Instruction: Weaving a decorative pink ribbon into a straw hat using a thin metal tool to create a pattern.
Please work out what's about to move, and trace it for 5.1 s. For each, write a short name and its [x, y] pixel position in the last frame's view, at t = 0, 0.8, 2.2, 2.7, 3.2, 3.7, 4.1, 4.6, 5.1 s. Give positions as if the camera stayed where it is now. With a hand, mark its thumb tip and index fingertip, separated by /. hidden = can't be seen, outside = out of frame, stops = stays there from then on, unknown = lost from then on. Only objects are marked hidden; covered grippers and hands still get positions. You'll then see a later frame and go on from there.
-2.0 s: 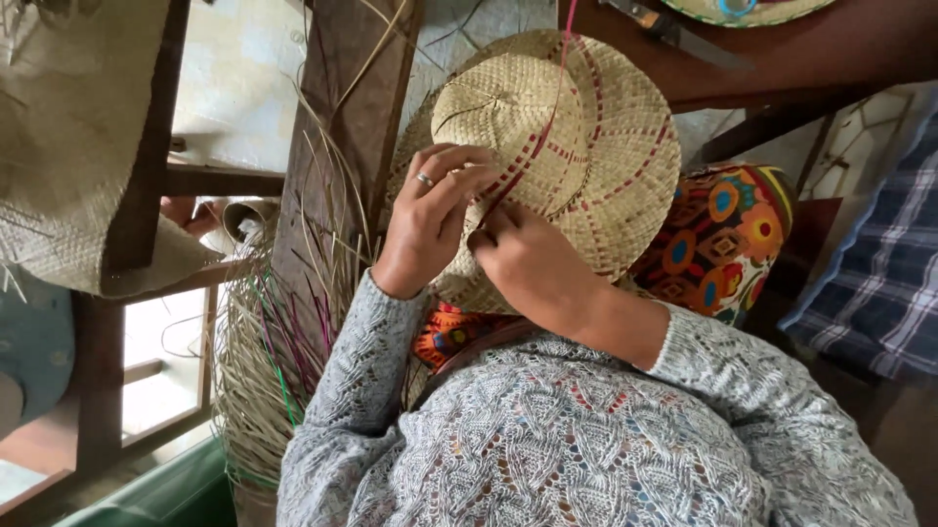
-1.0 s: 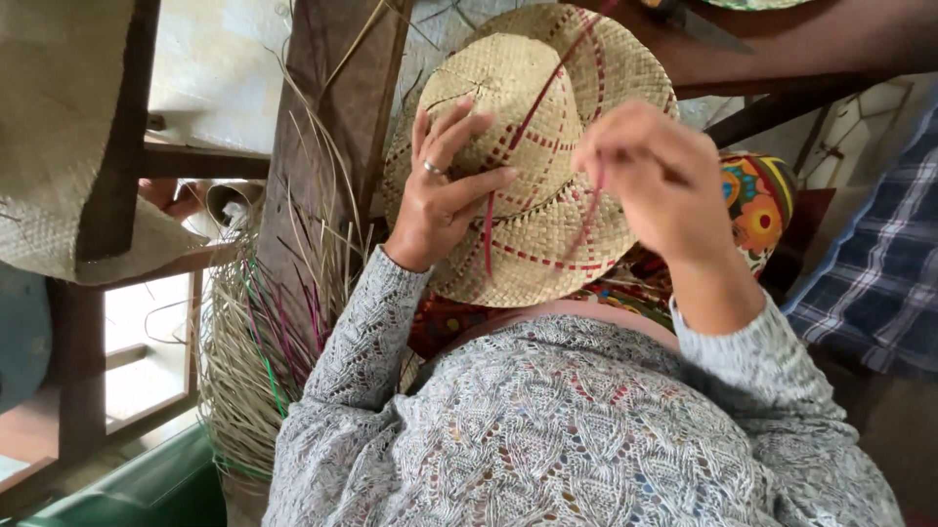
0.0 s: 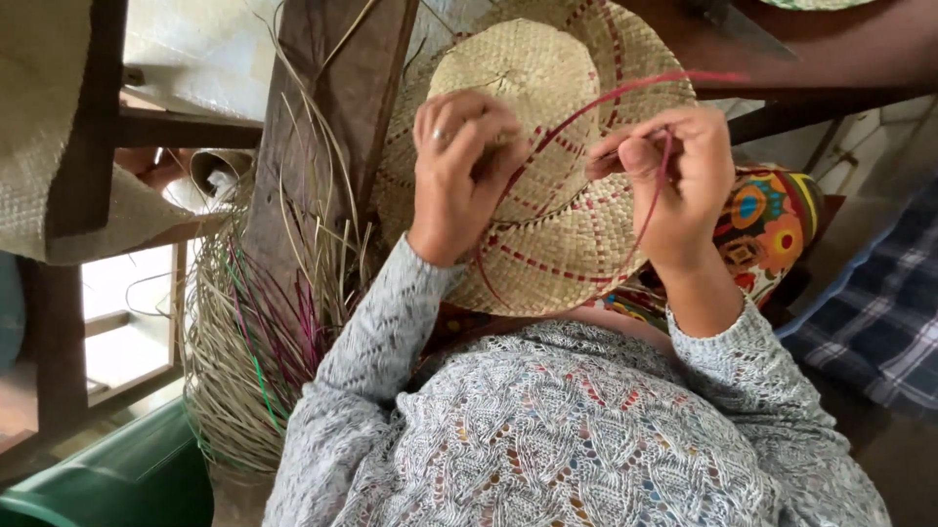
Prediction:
pink ribbon strip: [564, 124] [631, 248] [577, 110] [592, 150] [585, 139] [534, 136] [512, 204] [599, 99] [514, 190]
thin metal weaving tool: [616, 152] [579, 137] [578, 129] [580, 127] [576, 126] [563, 134] [554, 141] [564, 136] [565, 137]
left hand: [524, 139]/[513, 135] [539, 118]/[525, 123] [545, 156]/[556, 115] [540, 146]/[552, 117] [534, 139]/[548, 116] [537, 156]/[545, 122] [515, 179]/[535, 119] [531, 182]/[512, 183] [470, 261]/[463, 262]
right hand: [635, 141]/[640, 137] [632, 118]/[652, 113] [601, 83]/[627, 80] [598, 90]/[629, 80] [596, 81]/[627, 80] [592, 94]/[615, 90] [571, 95]/[585, 98] [566, 157]/[580, 90] [556, 144]/[576, 90]

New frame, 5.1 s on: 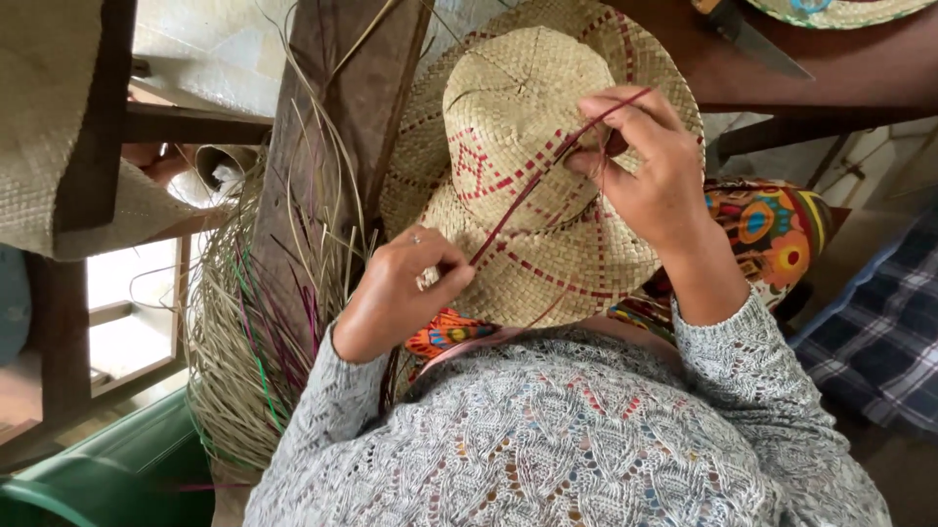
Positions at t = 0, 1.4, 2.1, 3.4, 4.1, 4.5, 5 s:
woven straw hat with pink pattern: [539, 158] [535, 158] [551, 159] [558, 159] stops
pink ribbon strip: [520, 198] [498, 375] [507, 376] [557, 366] [572, 369] [573, 370] [576, 361]
left hand: [475, 267]/[468, 267] [519, 216]/[510, 211] [518, 197]/[507, 208] [523, 193]/[516, 204] [536, 182]/[525, 197] stops
right hand: [563, 153]/[584, 101] [568, 152]/[584, 104] [566, 155]/[584, 105] [565, 148]/[578, 113] [568, 143]/[574, 117] stops

